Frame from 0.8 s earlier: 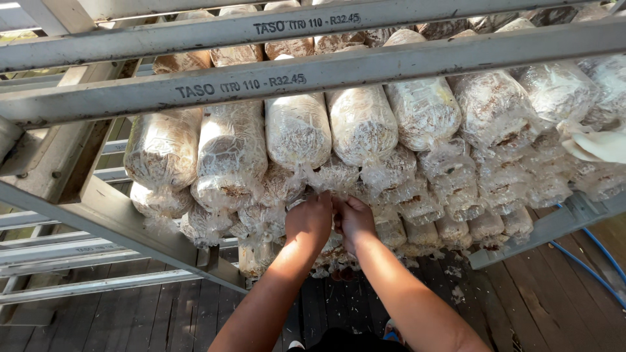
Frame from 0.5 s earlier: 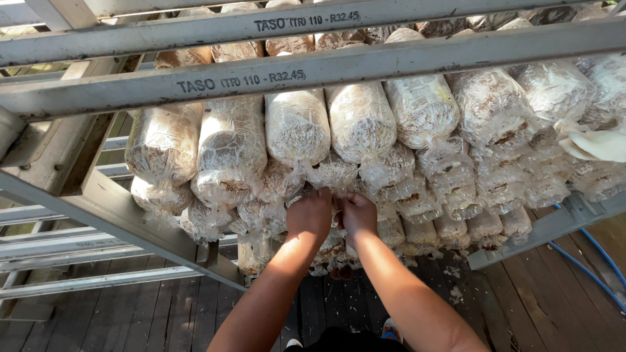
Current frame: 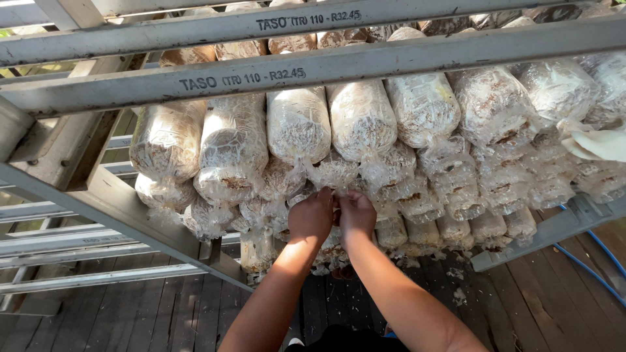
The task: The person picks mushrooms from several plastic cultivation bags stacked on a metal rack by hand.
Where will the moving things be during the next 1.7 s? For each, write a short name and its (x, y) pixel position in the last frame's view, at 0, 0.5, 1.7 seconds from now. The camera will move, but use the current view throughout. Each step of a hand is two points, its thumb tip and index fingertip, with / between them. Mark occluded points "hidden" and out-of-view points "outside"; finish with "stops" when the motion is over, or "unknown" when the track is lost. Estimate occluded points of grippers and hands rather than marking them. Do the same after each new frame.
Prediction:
left hand: (331, 200)/(328, 200) (335, 198)/(334, 201) (336, 193)/(341, 188)

